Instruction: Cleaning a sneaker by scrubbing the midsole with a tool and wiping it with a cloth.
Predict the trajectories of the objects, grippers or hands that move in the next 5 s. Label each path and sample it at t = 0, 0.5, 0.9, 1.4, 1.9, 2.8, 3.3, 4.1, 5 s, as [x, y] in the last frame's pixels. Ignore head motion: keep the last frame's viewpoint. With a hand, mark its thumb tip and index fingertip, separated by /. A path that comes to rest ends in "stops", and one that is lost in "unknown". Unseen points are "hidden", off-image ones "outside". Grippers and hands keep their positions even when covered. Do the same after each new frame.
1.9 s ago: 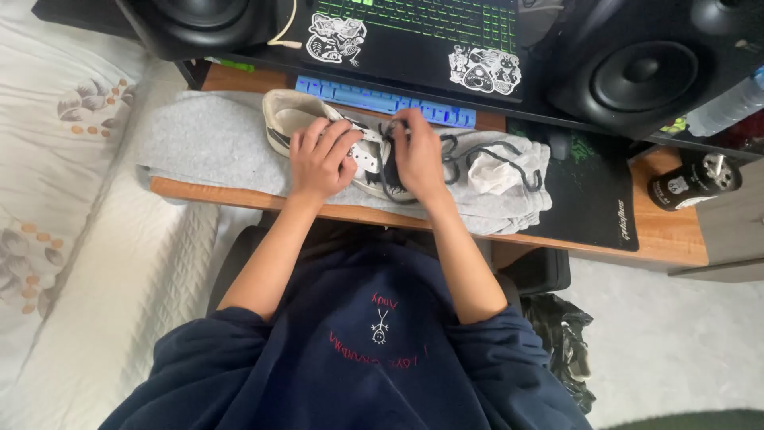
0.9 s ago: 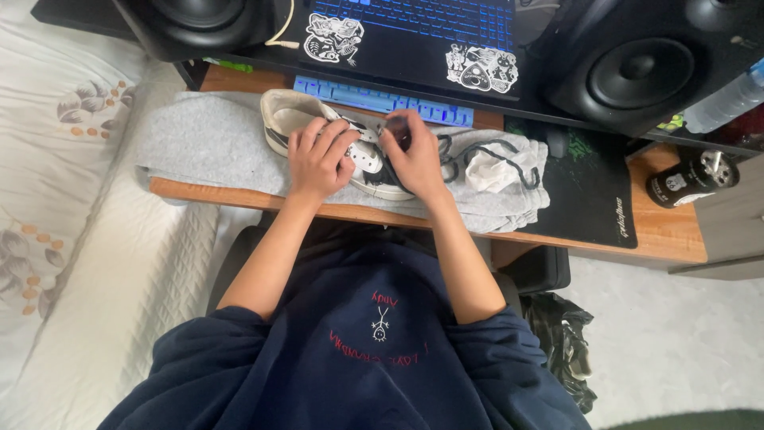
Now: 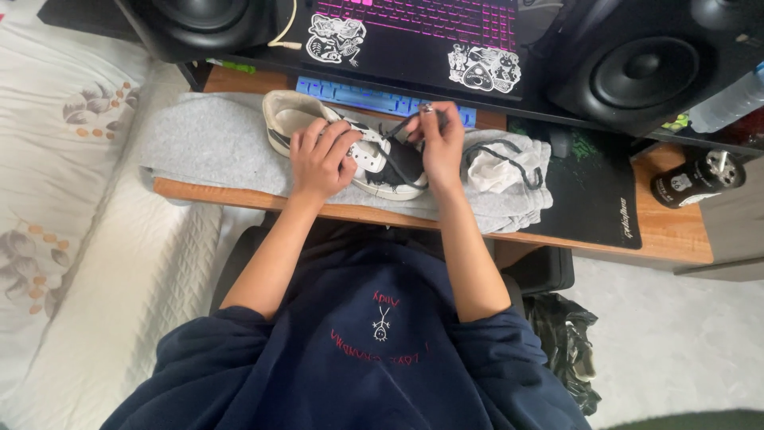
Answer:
dark shoelace: [436, 137] [442, 143] [442, 158] [435, 133] [447, 148] [466, 158] [460, 157] [458, 145] [448, 137]
right hand: [427, 109]/[422, 110] [448, 109]/[460, 97] [438, 155]/[453, 171] [432, 143]/[436, 90] [446, 132]/[447, 165] [528, 104]/[519, 132] [493, 124]/[507, 102] [445, 135]/[433, 138] [446, 127]/[462, 139]

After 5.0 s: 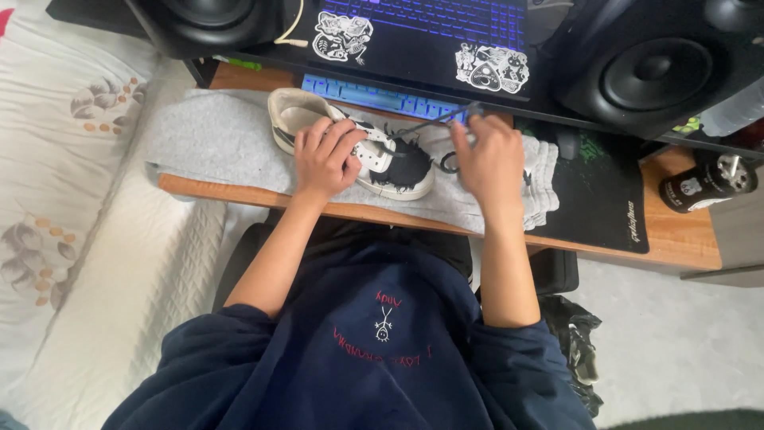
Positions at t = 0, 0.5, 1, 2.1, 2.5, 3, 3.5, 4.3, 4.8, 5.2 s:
black and white sneaker: [352, 146] [353, 146] [354, 145] [349, 143] [351, 144] [355, 142] [356, 137] [357, 138] [358, 137] [373, 143]
dark shoelace: [454, 137] [491, 150] [495, 151] [461, 161] [476, 146] [639, 91] hidden hidden [587, 192] [587, 192]
crumpled white wipe: [511, 178] [511, 178] [511, 178] [511, 178] [511, 178] [511, 178] [511, 178] [511, 178] [545, 177] [566, 154]
left hand: [352, 150]/[364, 134] [348, 149]/[361, 135] [353, 150]/[365, 133] [352, 149]/[362, 133] [353, 150]/[364, 134] [351, 146]/[365, 133] [357, 145]/[369, 128] [359, 155]/[356, 137] [354, 151]/[327, 132] [370, 142]/[356, 134]
right hand: [452, 127]/[468, 140] [513, 108]/[523, 89] [533, 95]/[521, 102] [442, 187]/[463, 151] [469, 145]/[474, 136] [724, 35]/[708, 44] unknown

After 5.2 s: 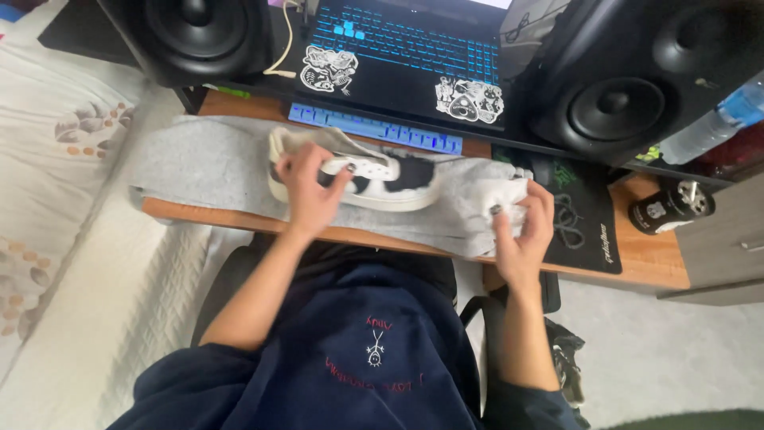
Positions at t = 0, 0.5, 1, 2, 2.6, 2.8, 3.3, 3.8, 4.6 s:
black and white sneaker: [352, 173] [385, 185] [382, 193] stops
crumpled white wipe: [503, 201] [398, 193] [409, 195] [390, 190] [373, 197] [387, 196] [349, 207] [381, 197] [401, 195]
left hand: [350, 172]/[336, 165] [366, 201]/[369, 190] [356, 189]/[353, 201] [350, 189]/[367, 189] [352, 210]/[372, 182] [352, 209]/[375, 177] [330, 211]/[373, 178] [338, 193]/[371, 179] [347, 202]/[368, 195]
right hand: [495, 208]/[507, 208] [391, 211]/[384, 191] [403, 209]/[402, 189] [383, 202]/[379, 187] [375, 213]/[369, 197] [384, 212]/[377, 198] [358, 222]/[351, 213] [382, 211]/[380, 202] [403, 211]/[398, 194]

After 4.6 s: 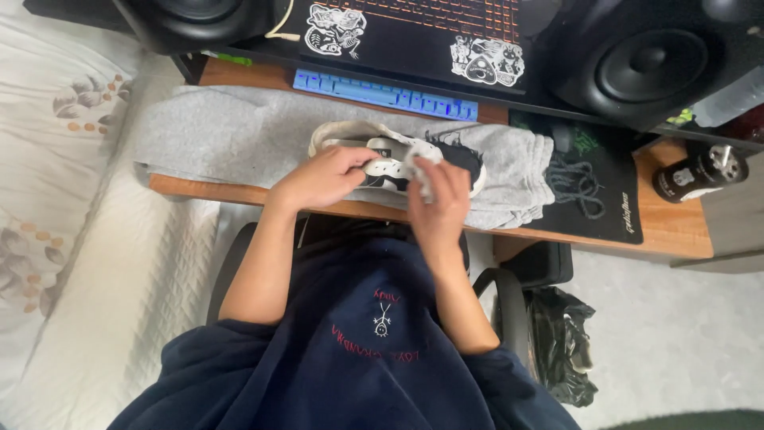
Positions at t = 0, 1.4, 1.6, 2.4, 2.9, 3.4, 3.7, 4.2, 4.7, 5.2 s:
crumpled white wipe: [421, 161] [414, 168] [398, 177] [410, 170] [401, 184] [396, 190] [425, 169] [495, 178] [423, 179] [391, 183]
left hand: [360, 172]/[382, 164] [374, 179]/[381, 166] [375, 180]/[380, 166] [373, 180]/[387, 160] [373, 180]/[389, 158] [372, 182]/[392, 156] stops
right hand: [418, 181]/[413, 162] [412, 186]/[404, 174] [397, 191]/[391, 179] [411, 185]/[406, 174] [402, 187]/[394, 176] [398, 191]/[392, 181] [420, 183]/[416, 173] [494, 183]/[508, 157] [420, 185]/[418, 168] [390, 184]/[383, 174]

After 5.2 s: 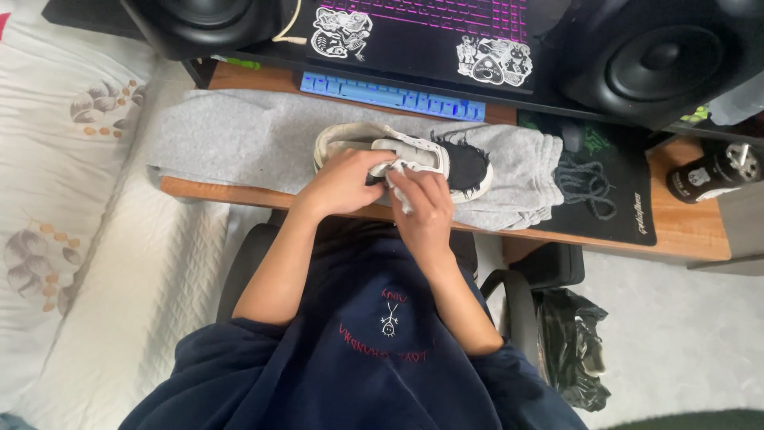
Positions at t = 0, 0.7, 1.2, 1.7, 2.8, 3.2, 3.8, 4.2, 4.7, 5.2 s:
crumpled white wipe: [399, 183] [416, 183] [404, 190] [412, 192] [457, 194] [473, 177] [455, 200] [450, 161] [450, 201] [451, 219]
left hand: [382, 186]/[399, 163] [380, 184]/[394, 165] [382, 184]/[394, 163] [382, 186]/[396, 162] [380, 195]/[403, 173] [381, 195]/[404, 177] [384, 203]/[410, 183] [385, 201]/[411, 192] stops
right hand: [398, 184]/[390, 173] [410, 187]/[409, 179] [405, 192]/[402, 184] [414, 192]/[411, 185] [453, 195]/[453, 184] [463, 179]/[465, 167] [453, 201]/[451, 191] [451, 169]/[447, 155] [451, 202]/[446, 196] [447, 213]/[445, 209]

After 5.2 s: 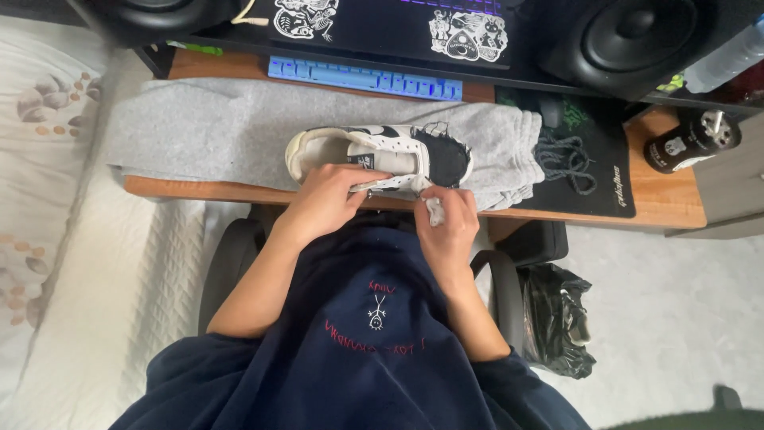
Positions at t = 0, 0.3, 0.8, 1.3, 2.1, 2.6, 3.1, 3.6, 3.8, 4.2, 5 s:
crumpled white wipe: [432, 205] [434, 174] [429, 192] [419, 207] [437, 204] [418, 173] [410, 178] [389, 182] [392, 176] [388, 184] [377, 184]
left hand: [361, 192]/[387, 181] [363, 194]/[386, 187] [362, 190]/[386, 180] [359, 192]/[380, 178] [361, 200]/[382, 186] [383, 211]/[370, 183] [359, 159]/[378, 184] [349, 163]/[358, 164] [353, 163]/[363, 167] [350, 162]/[362, 165] [351, 164]/[366, 175]
right hand: [428, 199]/[426, 196] [431, 172]/[427, 164] [429, 186]/[425, 180] [415, 199]/[410, 203] [426, 194]/[426, 192] [413, 168]/[409, 161] [402, 175]/[400, 168] [379, 175]/[378, 168] [388, 173]/[386, 160] [384, 174]/[377, 162] [380, 176]/[368, 160]

